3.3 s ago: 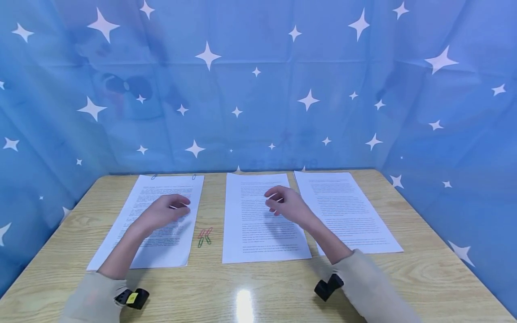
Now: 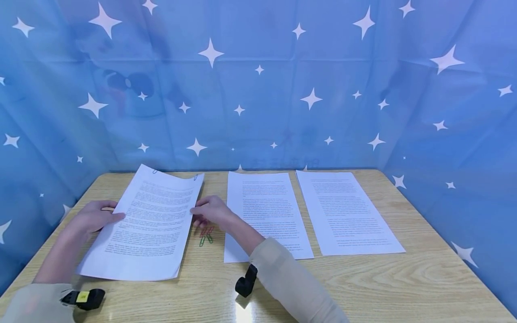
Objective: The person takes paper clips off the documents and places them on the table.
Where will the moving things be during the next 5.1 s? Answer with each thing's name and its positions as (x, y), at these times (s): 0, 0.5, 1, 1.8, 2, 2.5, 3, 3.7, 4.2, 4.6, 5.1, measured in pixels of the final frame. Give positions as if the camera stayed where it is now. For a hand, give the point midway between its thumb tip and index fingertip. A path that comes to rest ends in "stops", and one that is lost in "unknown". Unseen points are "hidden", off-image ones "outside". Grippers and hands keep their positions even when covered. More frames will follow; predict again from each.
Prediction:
stack of printed paper sheets: (150, 220) (155, 212) (170, 206) (204, 203) (214, 202) (239, 202) (258, 207) (262, 210) (263, 214) stops
blue paper clip: (154, 171) (154, 158) (159, 149) (182, 139) (191, 139) (216, 136) (231, 142) (234, 147) (232, 151) (231, 156) (230, 162)
blue paper clip: (195, 178) (200, 163) (209, 149) (238, 139) (247, 139) (274, 141) (293, 145) (295, 148) (296, 150) (294, 152) (293, 154)
right hand: (198, 209) (201, 202) (215, 196) (249, 190) (259, 189) (284, 190) (299, 194) stops

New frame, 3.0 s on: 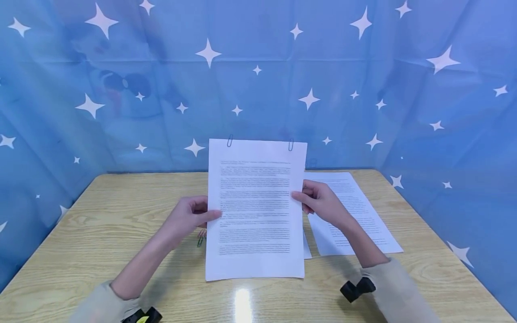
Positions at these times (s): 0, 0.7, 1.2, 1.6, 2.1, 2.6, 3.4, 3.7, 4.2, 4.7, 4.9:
stack of printed paper sheets: (256, 207) (260, 211) (261, 214) (262, 216) (262, 217) (263, 219) (263, 221) (265, 219) (266, 215) stops
blue paper clip: (229, 142) (231, 147) (230, 151) (229, 156) (228, 162) (227, 162) (217, 155) (217, 157) (202, 166) (196, 188) (194, 196)
left hand: (226, 211) (228, 195) (228, 169) (233, 158) (236, 159) (234, 159) (223, 150) (222, 152) (208, 163) (202, 183) (202, 192)

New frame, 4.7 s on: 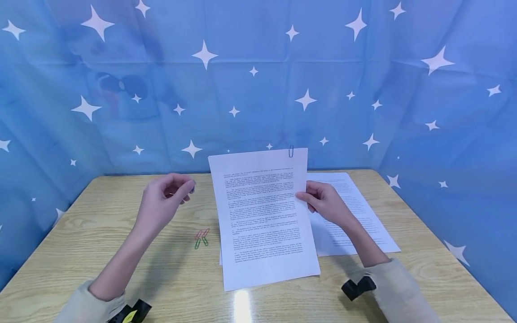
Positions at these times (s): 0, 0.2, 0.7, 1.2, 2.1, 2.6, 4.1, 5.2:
blue paper clip: (192, 189) (191, 197) (191, 217) (195, 232) (213, 247) stops
left hand: (199, 184) (199, 193) (199, 211) (201, 227) (215, 246) (215, 234) (236, 182) (275, 165)

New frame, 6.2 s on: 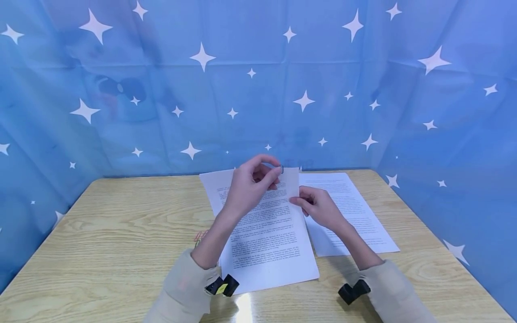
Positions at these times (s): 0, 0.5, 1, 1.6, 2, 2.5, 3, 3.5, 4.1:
blue paper clip: (281, 170) (283, 174) (284, 176) (280, 173) (273, 174) (256, 184) (239, 192) (224, 202) (208, 218)
left hand: (287, 169) (290, 174) (290, 175) (287, 169) (279, 169) (261, 179) (245, 188) (230, 200) (214, 217)

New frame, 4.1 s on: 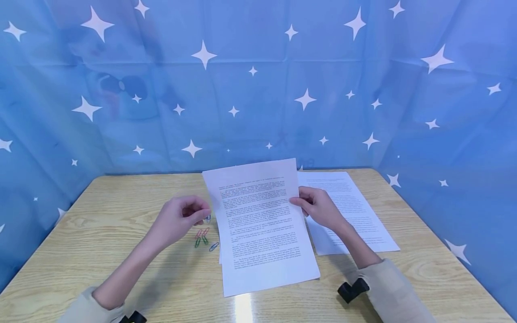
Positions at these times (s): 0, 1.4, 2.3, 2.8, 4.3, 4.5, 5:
stack of printed paper sheets: (260, 223) (260, 223) (261, 223) (261, 219) (262, 201) (258, 199) (246, 196)
blue paper clip: (208, 216) (201, 249) (202, 250) (202, 250) (202, 250) (202, 250) hidden
left hand: (215, 215) (209, 247) (203, 221) (207, 201) (230, 191) (227, 189) (214, 184)
right hand: (297, 200) (297, 201) (298, 200) (299, 197) (307, 189) (305, 192) (296, 198)

